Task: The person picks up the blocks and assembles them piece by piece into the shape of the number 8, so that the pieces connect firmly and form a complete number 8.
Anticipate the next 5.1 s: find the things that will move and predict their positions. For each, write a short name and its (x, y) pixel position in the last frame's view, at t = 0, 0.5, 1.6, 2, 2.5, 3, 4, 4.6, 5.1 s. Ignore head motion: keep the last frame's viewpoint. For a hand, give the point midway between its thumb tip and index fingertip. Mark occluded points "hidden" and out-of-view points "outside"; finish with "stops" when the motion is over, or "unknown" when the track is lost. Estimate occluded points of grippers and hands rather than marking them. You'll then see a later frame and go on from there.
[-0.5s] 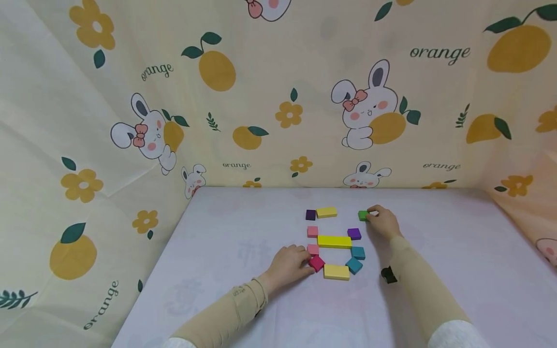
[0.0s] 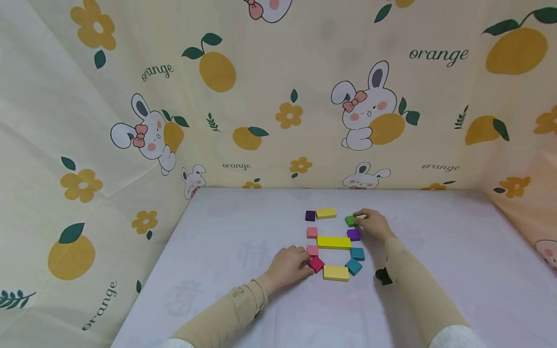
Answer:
left hand: (316, 267) (316, 268) (314, 229) (312, 212) (314, 210) (312, 212) (316, 220) stops

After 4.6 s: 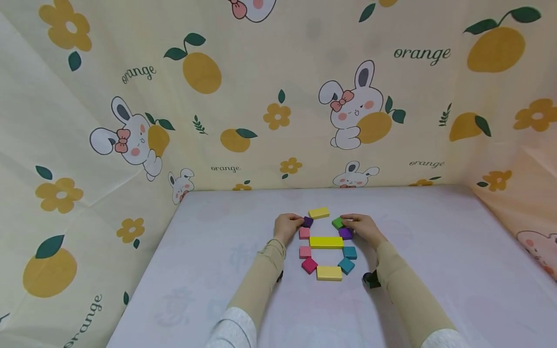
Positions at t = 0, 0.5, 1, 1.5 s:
right hand: (347, 219) (349, 215) (331, 215) (330, 220)

